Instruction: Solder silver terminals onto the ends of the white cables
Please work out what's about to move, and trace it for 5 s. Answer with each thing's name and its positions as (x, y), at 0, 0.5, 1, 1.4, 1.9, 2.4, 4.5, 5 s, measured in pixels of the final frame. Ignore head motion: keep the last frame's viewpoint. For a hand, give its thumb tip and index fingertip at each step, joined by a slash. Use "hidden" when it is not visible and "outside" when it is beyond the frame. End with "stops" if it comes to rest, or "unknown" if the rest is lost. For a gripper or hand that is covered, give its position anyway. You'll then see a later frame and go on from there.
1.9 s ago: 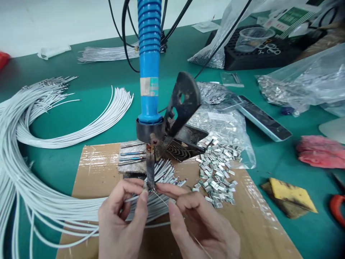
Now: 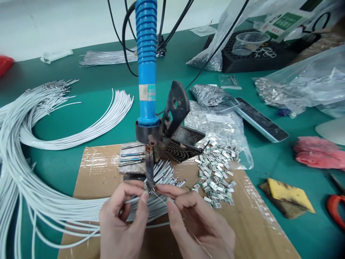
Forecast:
thin solder wire: (181, 219) (180, 218) (180, 219) (181, 222) (182, 222) (182, 222) outside outside
white cable: (89, 235) (89, 234) (88, 235) (88, 235) (88, 235) (88, 236) outside outside
small silver terminal: (151, 190) (151, 190) (151, 190) (152, 190) (152, 190) (151, 190) (166, 232) outside
left hand: (144, 191)/(143, 199) (144, 192)/(145, 200) (143, 192)/(144, 200) (147, 191)/(145, 201) (141, 193)/(144, 201) (142, 193)/(144, 201) (156, 238)/(154, 257) (151, 240)/(160, 227)
right hand: (168, 199)/(171, 216) (166, 199)/(170, 216) (167, 200)/(170, 217) (166, 201)/(169, 216) (166, 201)/(169, 216) (166, 201)/(169, 216) (254, 235)/(199, 227) (250, 222)/(203, 220)

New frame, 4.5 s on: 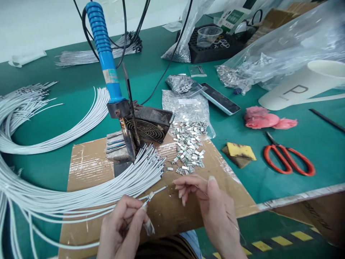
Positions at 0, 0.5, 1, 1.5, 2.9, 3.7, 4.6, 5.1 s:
thin solder wire: (217, 204) (224, 205) (220, 207) (191, 206) (180, 201) (174, 208) (173, 210) (178, 214)
white cable: (92, 245) (143, 244) stops
white cable: (97, 216) (97, 216) (98, 217) (95, 227) (88, 229) (86, 230) (88, 231) (89, 234)
small silver terminal: (151, 195) (171, 234) stops
left hand: (142, 201)/(144, 218) (144, 211)/(149, 198) (138, 212)/(147, 215) (150, 196)/(149, 206) (140, 199)/(139, 219) (140, 203)/(139, 219) (145, 203)/(140, 217) (148, 206)/(141, 218)
right hand: (210, 178)/(176, 185) (208, 171)/(180, 182) (191, 177)/(176, 187) (164, 192)/(157, 195) (154, 191)/(147, 194) (142, 206)/(137, 210) (147, 204)/(139, 209) (149, 210)/(140, 210)

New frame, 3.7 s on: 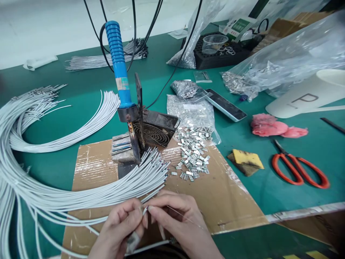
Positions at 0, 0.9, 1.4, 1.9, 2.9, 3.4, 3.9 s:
red-handled scissors: (294, 165) (294, 165) (294, 165) (294, 165) (294, 165) (294, 167) (249, 230)
thin solder wire: (179, 214) (177, 215) (182, 220) (184, 221) (176, 213) hidden hidden
white cable: (92, 229) (93, 230) (94, 234) (91, 242) (95, 237) (87, 241) (83, 250)
left hand: (145, 206)/(143, 222) (150, 206)/(144, 220) (152, 209)/(144, 222) (157, 216)/(145, 231) (148, 194)/(145, 215) (148, 201)/(147, 207) (149, 210)/(152, 224)
right hand: (147, 209)/(141, 213) (151, 207)/(144, 212) (153, 214)/(144, 214) (157, 221)/(155, 233) (150, 202)/(144, 209) (285, 164)/(303, 168) (215, 216)/(249, 237)

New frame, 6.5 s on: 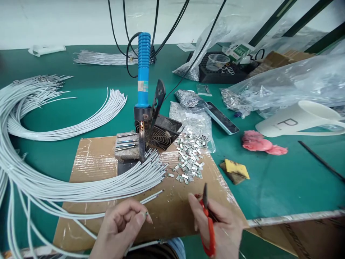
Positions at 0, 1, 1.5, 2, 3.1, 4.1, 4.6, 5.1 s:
red-handled scissors: (206, 217) (167, 228) (167, 230) (222, 213) (162, 225) (236, 196) (277, 179) (277, 179)
thin solder wire: (181, 234) (181, 230) (180, 231) hidden (181, 238) (180, 217) (179, 206) (169, 215)
white cable: (88, 232) (89, 227) (88, 227) (83, 232) (87, 228) (86, 223) (91, 218) (95, 220)
left hand: (149, 209)/(147, 221) (151, 205)/(150, 223) (152, 208)/(151, 225) (142, 207)/(143, 227) (142, 199)/(144, 214) (141, 190)/(137, 202) (146, 190)/(138, 208) (143, 195)/(143, 205)
right hand: (187, 193)/(198, 220) (163, 216)/(180, 234) (161, 219)/(181, 238) (197, 186)/(210, 219) (161, 214)/(173, 232) unknown

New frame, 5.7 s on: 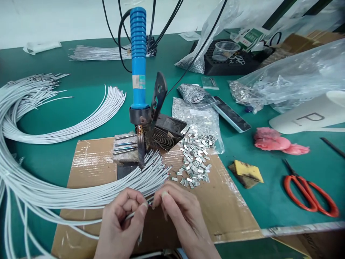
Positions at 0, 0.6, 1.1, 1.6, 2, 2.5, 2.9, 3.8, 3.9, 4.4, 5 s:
thin solder wire: (191, 220) (209, 212) (215, 223) (202, 222) (186, 219) (187, 218) (186, 217) (178, 204) (176, 202) (173, 193) (173, 191)
white cable: (89, 235) (84, 231) (86, 231) (86, 230) (87, 229) (89, 227) (89, 226) (85, 219) (85, 219) (87, 214) (87, 212)
small silver terminal: (175, 179) (174, 178) (182, 181) (164, 192) (150, 199) (151, 200) (151, 200) (145, 179) (144, 175) (143, 169) (143, 169)
left hand: (156, 197)/(144, 210) (146, 191)/(138, 202) (151, 194)/(141, 204) (153, 199)/(143, 204) (151, 200)/(144, 208) (152, 201)/(144, 208) (151, 199)/(146, 207) (138, 180)/(136, 189) (136, 177)/(135, 187) (135, 169)/(135, 178) (135, 169)/(136, 177)
right hand: (160, 192)/(158, 213) (175, 178)/(174, 186) (182, 184)/(182, 187) (165, 189)/(165, 191) (155, 195)/(149, 195) (153, 196)/(147, 194) (153, 195)/(147, 192) (162, 183)/(166, 200) (156, 184)/(162, 199) (155, 175)/(159, 188) (156, 176)/(161, 188)

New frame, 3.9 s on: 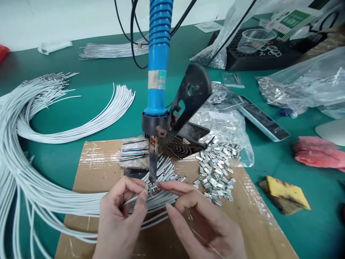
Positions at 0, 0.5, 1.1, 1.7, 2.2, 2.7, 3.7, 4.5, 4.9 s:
thin solder wire: (194, 230) (191, 218) stops
small silver terminal: (154, 189) (153, 180) (153, 180) (153, 181) (153, 182) stops
left hand: (144, 189)/(143, 200) (144, 179)/(144, 190) (144, 180)/(145, 190) (143, 181)/(145, 190) (144, 181)/(145, 190) (144, 182)/(144, 192) stops
right hand: (169, 201)/(176, 223) (167, 191)/(172, 207) (169, 192)/(175, 209) (167, 193)/(175, 210) (167, 193)/(174, 210) (165, 193)/(173, 210) (166, 191)/(172, 208) stops

